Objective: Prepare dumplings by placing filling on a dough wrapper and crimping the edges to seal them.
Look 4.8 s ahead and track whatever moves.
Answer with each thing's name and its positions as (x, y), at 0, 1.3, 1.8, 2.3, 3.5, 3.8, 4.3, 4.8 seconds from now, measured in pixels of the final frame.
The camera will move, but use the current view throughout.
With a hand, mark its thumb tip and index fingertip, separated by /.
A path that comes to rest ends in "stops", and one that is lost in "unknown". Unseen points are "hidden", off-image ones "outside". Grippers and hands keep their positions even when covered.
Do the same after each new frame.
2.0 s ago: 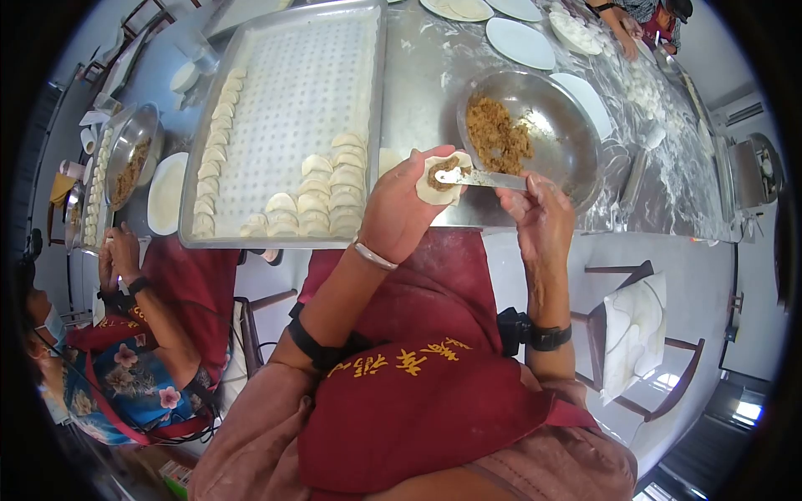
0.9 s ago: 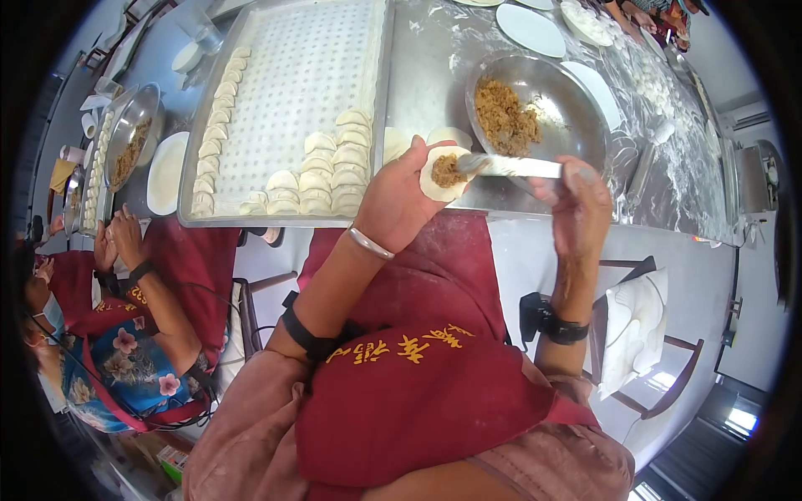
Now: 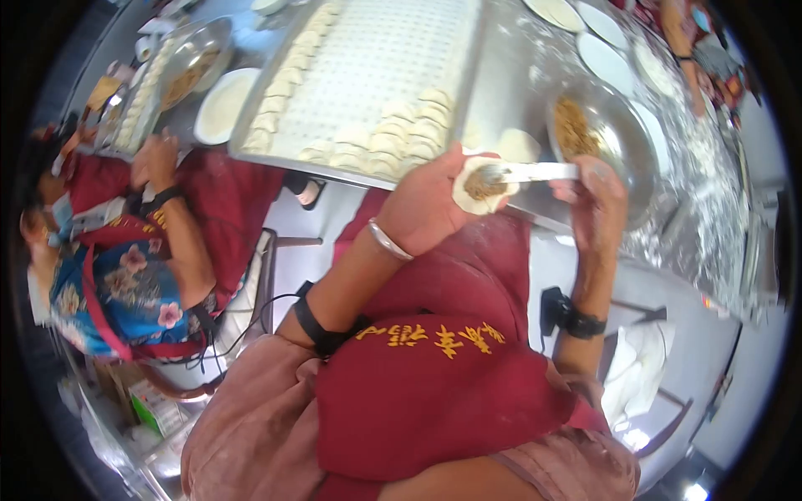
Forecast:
dumpling wrapper with filling: (482, 184) hidden (435, 153) (446, 183) (440, 161) (436, 156) (441, 162) (447, 169)

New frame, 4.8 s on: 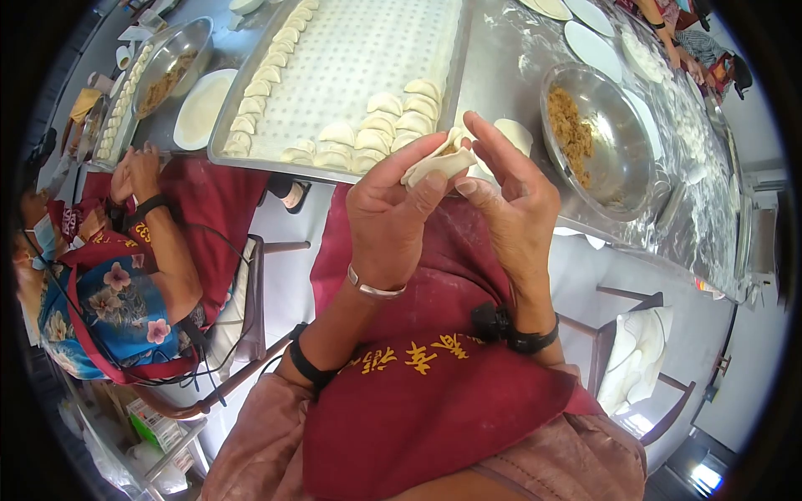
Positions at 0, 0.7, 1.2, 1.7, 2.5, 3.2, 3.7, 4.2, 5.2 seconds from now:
dumpling wrapper with filling: (441, 160) (443, 176) (444, 179) (440, 189) (446, 163) (448, 174) (441, 193) (450, 213) (462, 214)
left hand: (441, 176)/(440, 136) (452, 183)/(452, 147) (451, 187)/(451, 152) (446, 201)/(451, 166) (442, 177)/(449, 143) (448, 187)/(448, 141) (448, 200)/(449, 152) (453, 211)/(449, 151) (458, 222)/(468, 177)
right hand: (459, 178)/(473, 128) (458, 183)/(464, 151) (459, 185)/(462, 156) (452, 198)/(453, 177) (462, 172)/(463, 152) (454, 185)/(457, 142) (446, 195)/(446, 169) (441, 206)/(438, 183) (441, 224)/(437, 185)

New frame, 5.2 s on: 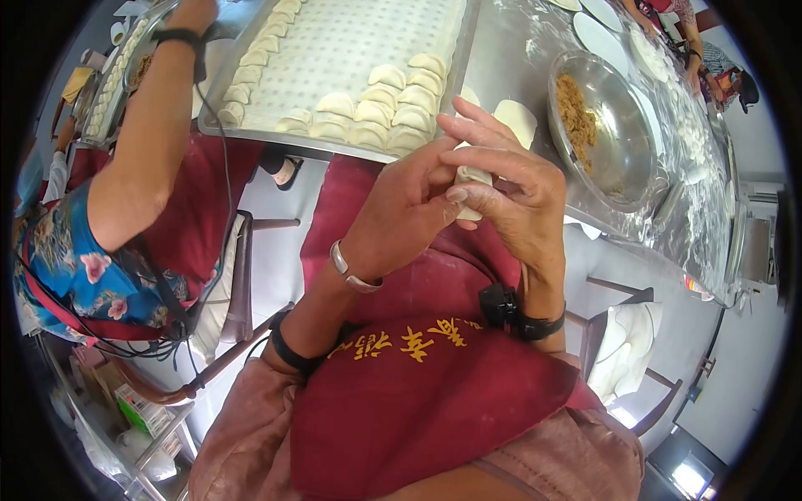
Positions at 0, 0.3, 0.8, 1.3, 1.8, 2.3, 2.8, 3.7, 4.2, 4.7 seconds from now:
dumpling wrapper with filling: (471, 188) (472, 204) (463, 193) (462, 178) (460, 163) (460, 155) (461, 156) (455, 168) (495, 183) (521, 185)
left hand: (467, 196)/(478, 150) (475, 191)/(480, 146) (469, 188)/(470, 142) (471, 177)/(467, 137) (430, 147)/(462, 128) (435, 147)/(463, 114) (440, 149)/(464, 111) (435, 155)/(460, 128) (478, 159)/(503, 149) (510, 161)/(527, 154)
right hand: (449, 197)/(447, 155) (451, 188)/(454, 170) (444, 186)/(443, 148) (448, 173)/(445, 128) (454, 150)/(447, 104) (468, 143)/(475, 101) (474, 146)/(478, 125) (518, 198)/(520, 163) (615, 205)/(635, 190) (626, 182)/(646, 173)

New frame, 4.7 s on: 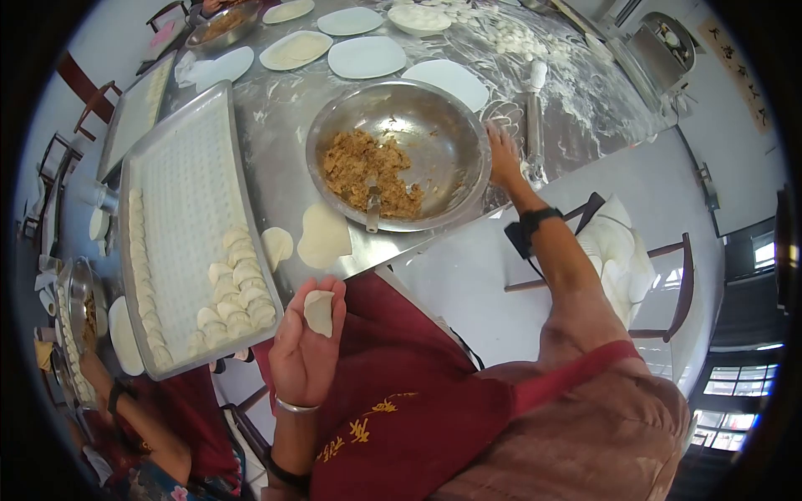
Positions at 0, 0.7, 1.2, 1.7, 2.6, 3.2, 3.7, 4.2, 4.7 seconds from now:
dumpling wrapper with filling: (318, 312) (271, 313) (256, 333) (256, 339) (248, 310) (248, 303) (260, 311) (272, 317) (264, 298)
left hand: (289, 311)/(311, 278) (244, 320)/(255, 276) (233, 335)/(244, 292) (232, 342)/(246, 300) (220, 318)/(239, 271) (217, 302)/(236, 270) (234, 303)/(254, 280) (258, 306)/(268, 279) (230, 304)/(261, 275)
right hand: (472, 156)/(486, 128) (319, 273)/(292, 237) (251, 324)/(238, 311) (254, 338)/(232, 316) (247, 300)/(233, 288) (246, 301)/(235, 289) (265, 315)/(243, 308) (262, 318)/(249, 311) (255, 289)/(242, 280)

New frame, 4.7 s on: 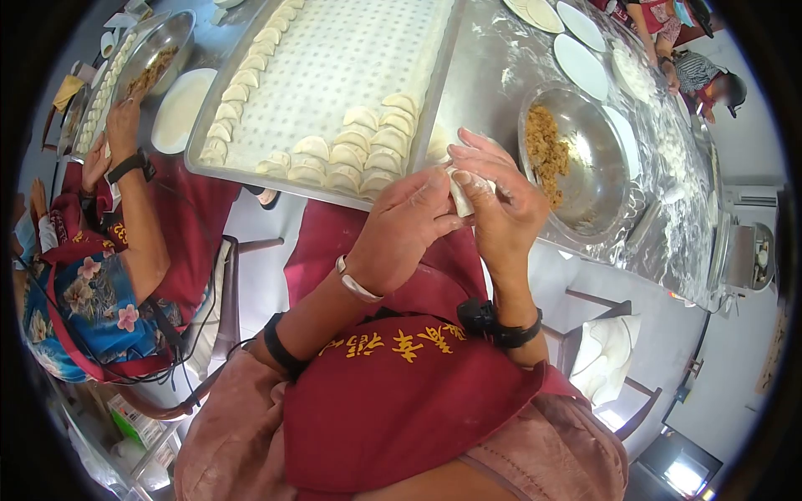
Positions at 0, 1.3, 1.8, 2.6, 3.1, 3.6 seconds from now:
dumpling wrapper with filling: (465, 192) (454, 201) (453, 202) (449, 200) (448, 193) (442, 192)
left hand: (436, 171)/(468, 168) (443, 210)/(466, 195) (445, 211)/(455, 195) (449, 206)/(457, 187) (413, 173)/(452, 162) (429, 183)/(452, 162)
right hand: (458, 176)/(455, 158) (443, 196)/(440, 169) (432, 199)/(434, 175) (426, 202)/(429, 169) (433, 196)/(441, 149) (438, 184)/(432, 156)

